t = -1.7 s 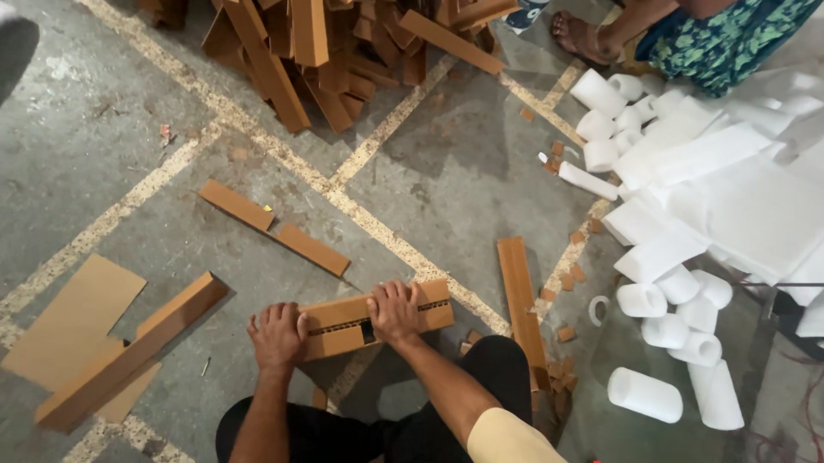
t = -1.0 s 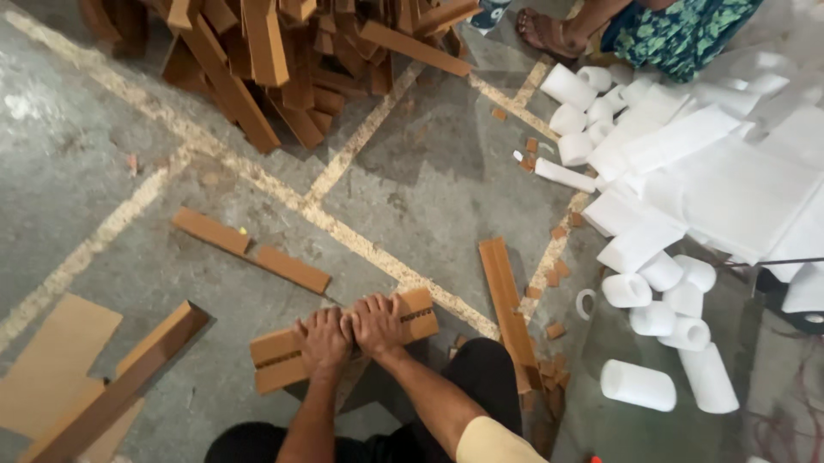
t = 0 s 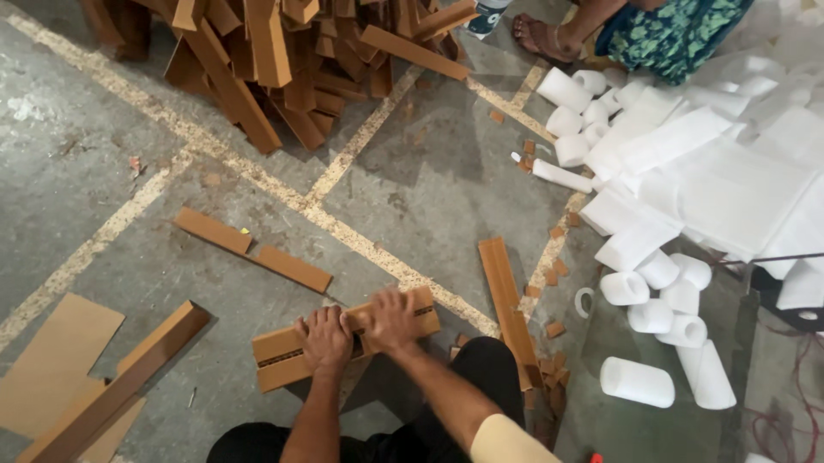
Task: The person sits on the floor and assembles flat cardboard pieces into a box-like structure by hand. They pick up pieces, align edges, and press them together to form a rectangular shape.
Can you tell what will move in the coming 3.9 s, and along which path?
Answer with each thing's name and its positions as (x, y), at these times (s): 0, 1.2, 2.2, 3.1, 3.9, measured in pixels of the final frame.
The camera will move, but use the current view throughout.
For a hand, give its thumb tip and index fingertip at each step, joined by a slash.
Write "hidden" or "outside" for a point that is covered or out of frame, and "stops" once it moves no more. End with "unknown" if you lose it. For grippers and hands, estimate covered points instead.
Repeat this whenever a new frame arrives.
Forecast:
left hand: (347, 315)/(339, 310) (332, 324)/(317, 312) (343, 321)/(336, 315) (296, 341)/(283, 330) (346, 325)/(335, 317)
right hand: (363, 312)/(376, 293) (355, 313)/(360, 307) (389, 315)/(398, 296) (351, 320)/(355, 313) (351, 321)/(355, 313)

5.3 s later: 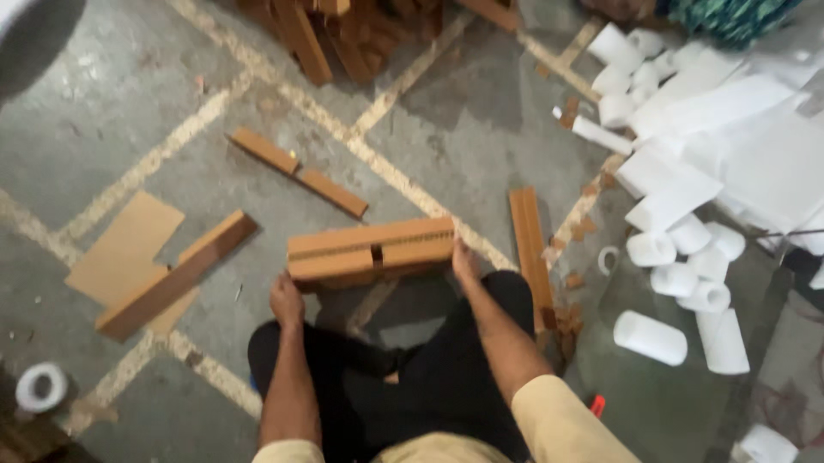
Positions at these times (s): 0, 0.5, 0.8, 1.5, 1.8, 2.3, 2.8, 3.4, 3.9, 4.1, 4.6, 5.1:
left hand: (285, 264)/(291, 270) (361, 268)/(343, 243) (380, 277)/(370, 232) (369, 265)/(369, 237) (373, 267)/(369, 237) (370, 264)/(369, 240) (364, 222)/(345, 207) (293, 228)/(274, 234) (315, 231)/(295, 219) (366, 247)/(345, 223) (293, 224)/(269, 227) (287, 231)/(284, 230)
right hand: (456, 228)/(460, 241) (452, 224)/(469, 213) (391, 217)/(404, 201) (419, 224)/(426, 215) (418, 219)/(427, 206) (400, 275)/(386, 228) (400, 277)/(380, 240) (395, 278)/(375, 244) (394, 275)/(376, 239) stops

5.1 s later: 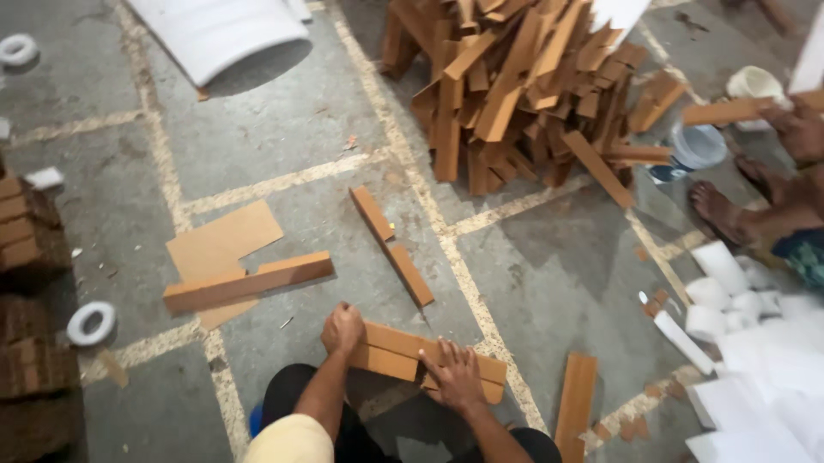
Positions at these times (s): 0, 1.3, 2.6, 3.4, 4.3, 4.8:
rectangular block of stacked cardboard angles: (424, 361) (416, 367) (416, 369) (436, 350) (433, 353) (430, 354)
left hand: (351, 307)/(347, 305) (395, 387)/(411, 336) (392, 394)/(406, 343) (358, 326)/(356, 324) (429, 336)/(419, 324) (362, 319)/(352, 320)
right hand: (423, 391)/(420, 350) (483, 349)/(484, 356) (482, 350)/(483, 356) (508, 353)/(515, 348) (446, 339)/(456, 327) (505, 353)/(514, 365)

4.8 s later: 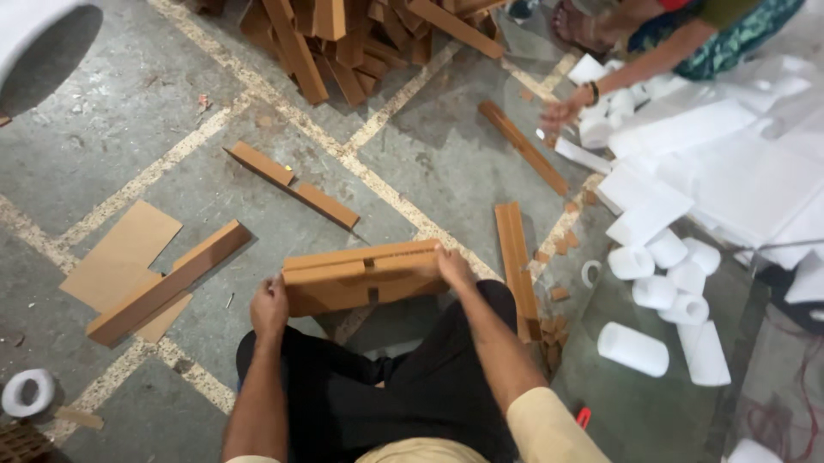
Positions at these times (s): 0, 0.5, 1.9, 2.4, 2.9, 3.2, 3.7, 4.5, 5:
rectangular block of stacked cardboard angles: (364, 275) (369, 264) (345, 301) (345, 298) (350, 294) (351, 284) (336, 269) (363, 244) (363, 244)
glue-coated notched cardboard angle strip: (524, 148) (524, 148) (535, 127) (527, 141) (527, 138) (522, 141) (436, 151) (292, 221) (289, 219)
left hand: (281, 274)/(274, 278) (380, 280)/(365, 243) (442, 275)/(443, 237) (442, 275)/(446, 234) (445, 272)/(448, 229) (442, 269)/(445, 228) (437, 230)/(421, 210) (330, 297)/(329, 274) (342, 288)/(335, 272)
right hand: (433, 244)/(446, 250) (433, 264)/(453, 245) (547, 163)/(565, 152) (527, 180)/(543, 165) (522, 178)/(533, 171) (517, 177)/(527, 178) (435, 226)/(441, 206) (337, 340)/(340, 274) (347, 314)/(345, 277)

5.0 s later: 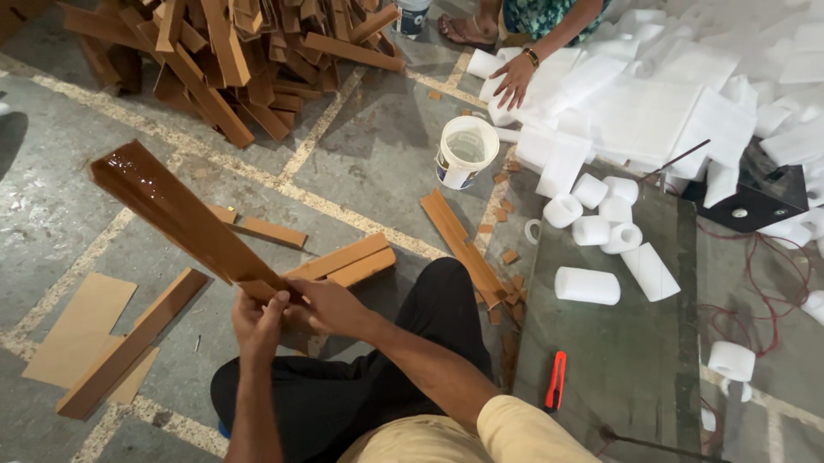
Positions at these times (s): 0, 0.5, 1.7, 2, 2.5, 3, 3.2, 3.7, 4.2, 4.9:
glue-coated notched cardboard angle strip: (212, 240) (227, 225) (228, 246) (234, 268) (279, 253) (282, 259) (281, 266) (276, 266) (263, 276) (323, 243)
left hand: (282, 292)/(273, 281) (292, 270)/(286, 266) (207, 279)/(191, 245) (214, 288)/(195, 253) (297, 270)/(260, 235) (306, 283)/(268, 242) (298, 282)/(276, 251) (291, 278)/(264, 250) (279, 280)/(260, 257) (315, 313)/(290, 265)
right hand: (288, 308)/(277, 277) (302, 291)/(293, 270) (334, 298)/(321, 276) (341, 298)/(322, 277) (319, 295)/(304, 226) (302, 291)/(290, 238) (298, 288)/(287, 246) (298, 276)/(291, 247) (285, 286)/(275, 256) (336, 226)/(331, 212)

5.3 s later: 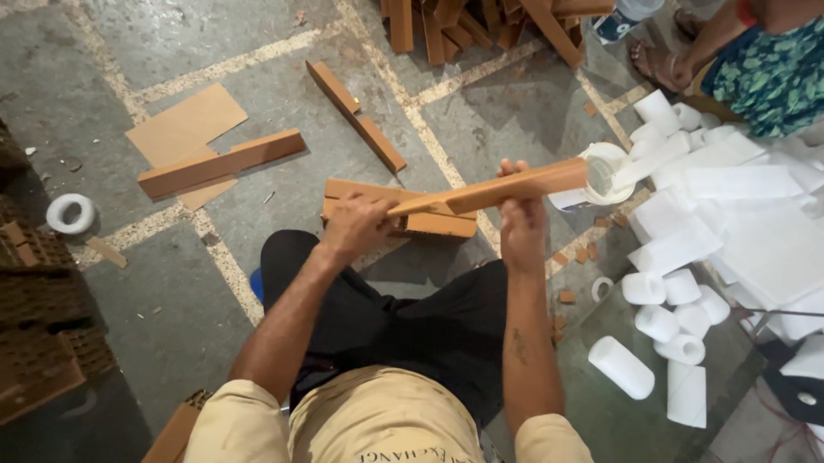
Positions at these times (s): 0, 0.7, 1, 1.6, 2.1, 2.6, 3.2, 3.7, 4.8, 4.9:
rectangular block of stacked cardboard angles: (400, 211) (409, 205) (415, 202) (412, 194) (410, 196) (415, 189) (421, 206) stops
glue-coated notched cardboard angle strip: (463, 199) (403, 224) (408, 218) (409, 207) (409, 206) (414, 201) (420, 218) (413, 214) stops
left hand: (396, 226)/(396, 206) (368, 234)/(369, 213) (365, 218)/(374, 198) (397, 204)/(407, 170) (399, 215)/(408, 174) (364, 191)/(338, 171) (363, 210)/(343, 194) (357, 211)/(333, 197) (397, 223)/(406, 182) (397, 224)/(407, 183)
right hand: (507, 205)/(521, 172) (437, 240)/(445, 215) (440, 239)/(444, 212) (432, 231)/(439, 180) (431, 229)/(435, 184) (468, 211)/(498, 202) (474, 222)/(490, 215) (421, 230)/(431, 179) (423, 235)/(430, 185) (425, 237)/(432, 187)

